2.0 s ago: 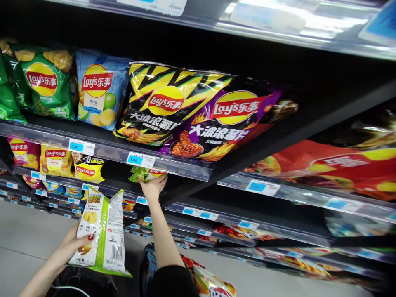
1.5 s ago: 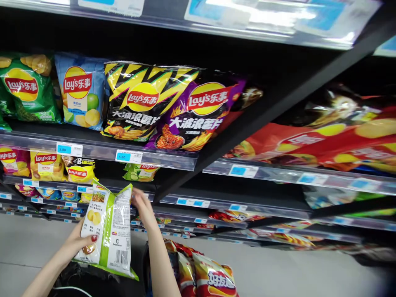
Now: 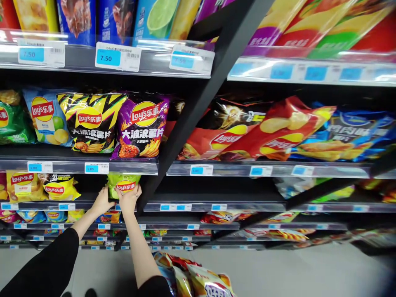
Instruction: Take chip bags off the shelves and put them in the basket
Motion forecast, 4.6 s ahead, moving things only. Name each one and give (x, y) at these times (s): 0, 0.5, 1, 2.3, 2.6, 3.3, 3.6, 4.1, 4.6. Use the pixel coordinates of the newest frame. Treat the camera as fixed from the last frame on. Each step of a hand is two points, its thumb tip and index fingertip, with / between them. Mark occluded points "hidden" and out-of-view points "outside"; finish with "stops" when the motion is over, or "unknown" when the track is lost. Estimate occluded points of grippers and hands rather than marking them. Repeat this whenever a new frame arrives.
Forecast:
light green Lay's cucumber chip bag: hidden hidden hidden hidden hidden (83, 210) (70, 236) (64, 254) (62, 246)
left hand: (114, 202)/(111, 184) (118, 197)/(115, 191) (118, 202)/(115, 188) (48, 266)/(52, 263) (60, 247)/(64, 240) (53, 246)/(62, 242) (39, 256)/(53, 241) (37, 264)/(51, 252) (27, 275)/(49, 243)
right hand: (118, 187)/(139, 182) (118, 188)/(135, 180) (122, 184)/(125, 175) unknown

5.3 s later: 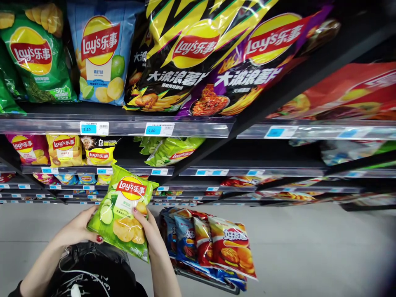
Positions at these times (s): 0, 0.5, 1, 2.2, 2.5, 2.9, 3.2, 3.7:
left hand: (104, 240)/(110, 206) (114, 239)/(118, 224) (112, 249)/(115, 243) (108, 248)/(111, 241) (110, 250)/(113, 241) (112, 256)/(118, 237) (113, 258)/(120, 236) (114, 259)/(120, 238)
right hand: (134, 207)/(134, 202) (134, 208)/(139, 199) (130, 210)/(132, 201) (132, 212)/(135, 200) (134, 217)/(138, 204) (136, 221)/(139, 206) (137, 222)/(140, 209) (138, 224)/(141, 210)

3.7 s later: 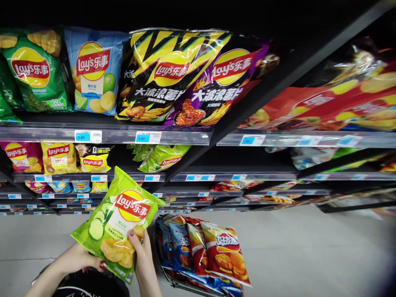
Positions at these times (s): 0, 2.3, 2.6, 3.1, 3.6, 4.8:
light green Lay's cucumber chip bag: (120, 224) (128, 224) (127, 229) (121, 227) (120, 225) (121, 222)
left hand: (106, 267)/(113, 246) (103, 240)/(98, 234) (103, 239)/(97, 234) (98, 234)/(91, 229) (98, 240)/(89, 229) (96, 242)/(88, 231)
right hand: (130, 230)/(133, 216) (159, 212)/(134, 209) (144, 221)/(137, 213) (135, 216)/(133, 212) (135, 214)/(131, 210) (135, 216)/(135, 205)

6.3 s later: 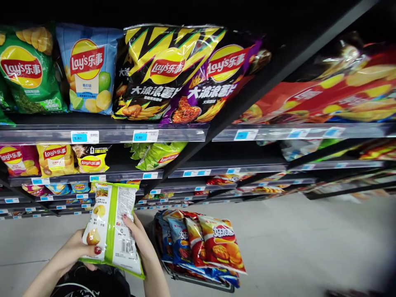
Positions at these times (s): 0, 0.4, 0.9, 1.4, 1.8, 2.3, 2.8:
light green Lay's cucumber chip bag: (113, 227) (112, 229) (114, 227) (119, 232) (102, 224) (96, 233) (104, 232)
left hand: (104, 249)/(106, 236) (103, 243)/(104, 239) (104, 252)/(105, 233) (103, 249)/(105, 225) (103, 263)/(97, 211) (78, 241)/(89, 218) (100, 249)/(94, 222)
right hand: (123, 215)/(122, 205) (121, 215)/(119, 210) (126, 220)/(124, 209) (128, 237)/(132, 211) (106, 244)/(114, 215) (116, 243)/(112, 214) (114, 256)/(116, 215)

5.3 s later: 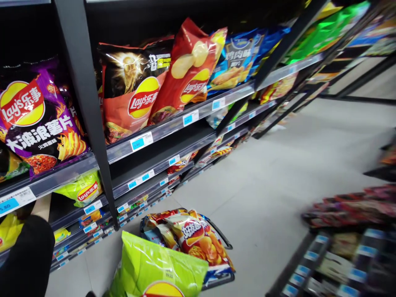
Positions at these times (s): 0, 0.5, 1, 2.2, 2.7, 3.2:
light green Lay's cucumber chip bag: hidden (98, 282) (85, 296) (44, 295) outside (69, 268)

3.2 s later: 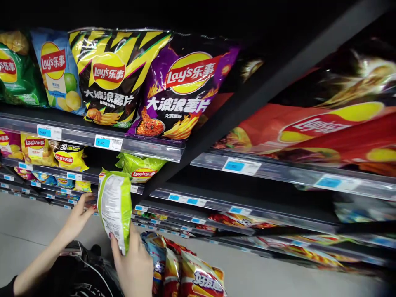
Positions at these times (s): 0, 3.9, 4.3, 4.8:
yellow and black Lay's chip bag: (67, 156) hidden (26, 199) (24, 198)
left hand: (97, 207)/(95, 195) (21, 208)/(30, 205) (1, 199)/(20, 190) outside/(11, 189)

